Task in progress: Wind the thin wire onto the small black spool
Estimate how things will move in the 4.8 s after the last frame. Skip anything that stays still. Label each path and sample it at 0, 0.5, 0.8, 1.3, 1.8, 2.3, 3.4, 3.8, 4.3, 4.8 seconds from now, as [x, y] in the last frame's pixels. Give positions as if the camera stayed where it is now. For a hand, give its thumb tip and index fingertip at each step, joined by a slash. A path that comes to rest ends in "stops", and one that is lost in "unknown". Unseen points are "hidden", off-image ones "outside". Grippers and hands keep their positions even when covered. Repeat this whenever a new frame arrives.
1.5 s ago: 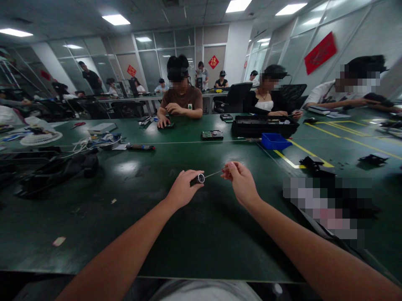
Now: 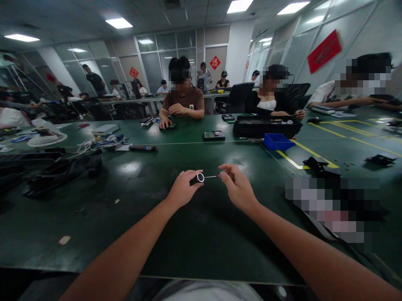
thin metal tool with red handle: [216, 176] [218, 173] [221, 172] [219, 173] [221, 177] [223, 171] [219, 177] [218, 174] stops
left hand: [202, 184]/[204, 171] [201, 181]/[204, 170] [202, 182]/[205, 171] [204, 184]/[205, 174] [207, 188]/[209, 178] [203, 183]/[205, 172] [205, 186]/[206, 175] [204, 184]/[204, 173] stops
right hand: [222, 172]/[218, 169] [228, 164]/[224, 168] [230, 162]/[228, 167] [225, 165]/[222, 171] [227, 168]/[223, 175] [232, 160]/[230, 165] [225, 169]/[221, 170] [225, 169]/[223, 167] [229, 164]/[225, 168] [225, 167]/[222, 170]

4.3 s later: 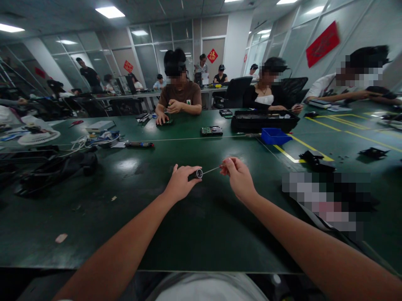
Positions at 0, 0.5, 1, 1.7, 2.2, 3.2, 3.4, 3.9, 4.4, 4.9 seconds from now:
right hand: [226, 159]/[223, 163] [222, 162]/[219, 165] [223, 162]/[220, 164] [220, 165]/[219, 162] [225, 159]/[222, 163] [217, 167]/[215, 171] [220, 166]/[216, 164] [223, 159]/[219, 163] [225, 159]/[221, 164] [217, 168]/[215, 170]

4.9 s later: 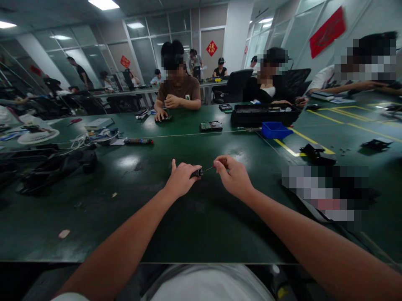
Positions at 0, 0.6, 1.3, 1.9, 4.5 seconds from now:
small black spool-like piece with round silver rim: [197, 173] [193, 166] [198, 173] [169, 169] hidden
left hand: [198, 177]/[201, 168] [202, 167]/[197, 166] [202, 178]/[200, 176] [176, 165]/[180, 163] unknown

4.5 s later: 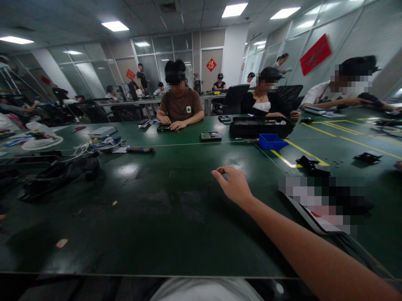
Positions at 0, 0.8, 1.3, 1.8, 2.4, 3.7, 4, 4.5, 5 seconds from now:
small black spool-like piece with round silver rim: hidden hidden [159, 165] [195, 180] stops
right hand: [213, 171]/[214, 174] [213, 172]/[216, 178] [214, 171]/[215, 177] [216, 170]/[215, 174] [215, 173]/[213, 171] [220, 167]/[217, 169] [225, 162]/[223, 167] stops

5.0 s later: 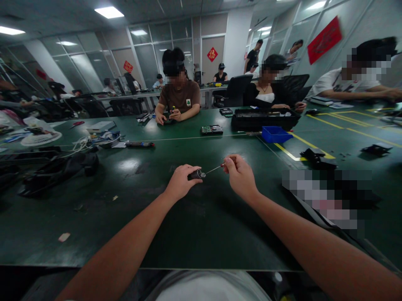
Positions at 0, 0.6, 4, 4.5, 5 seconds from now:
small black spool-like piece with round silver rim: [196, 175] [184, 164] hidden hidden [62, 182]
small round metal cap: [203, 175] [205, 190] hidden hidden hidden
left hand: [201, 180]/[201, 168] [193, 160]/[191, 164] unknown
right hand: [227, 158]/[224, 163] [224, 160]/[222, 159] [222, 161]/[220, 161] [221, 161]/[220, 161] [217, 165]/[215, 165]

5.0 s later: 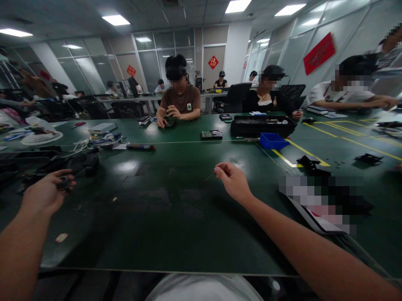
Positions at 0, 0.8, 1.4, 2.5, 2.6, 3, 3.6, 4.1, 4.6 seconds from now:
small black spool-like piece with round silver rim: [63, 181] [195, 174] [195, 176] stops
left hand: [72, 177]/[78, 171] [198, 179]/[200, 170] [198, 181]/[201, 170] stops
right hand: [216, 168]/[215, 169] [220, 168]/[217, 172] [221, 167]/[218, 165] [218, 168]/[216, 175] [218, 169]/[215, 170] [218, 168]/[217, 168] [224, 162]/[221, 166] stops

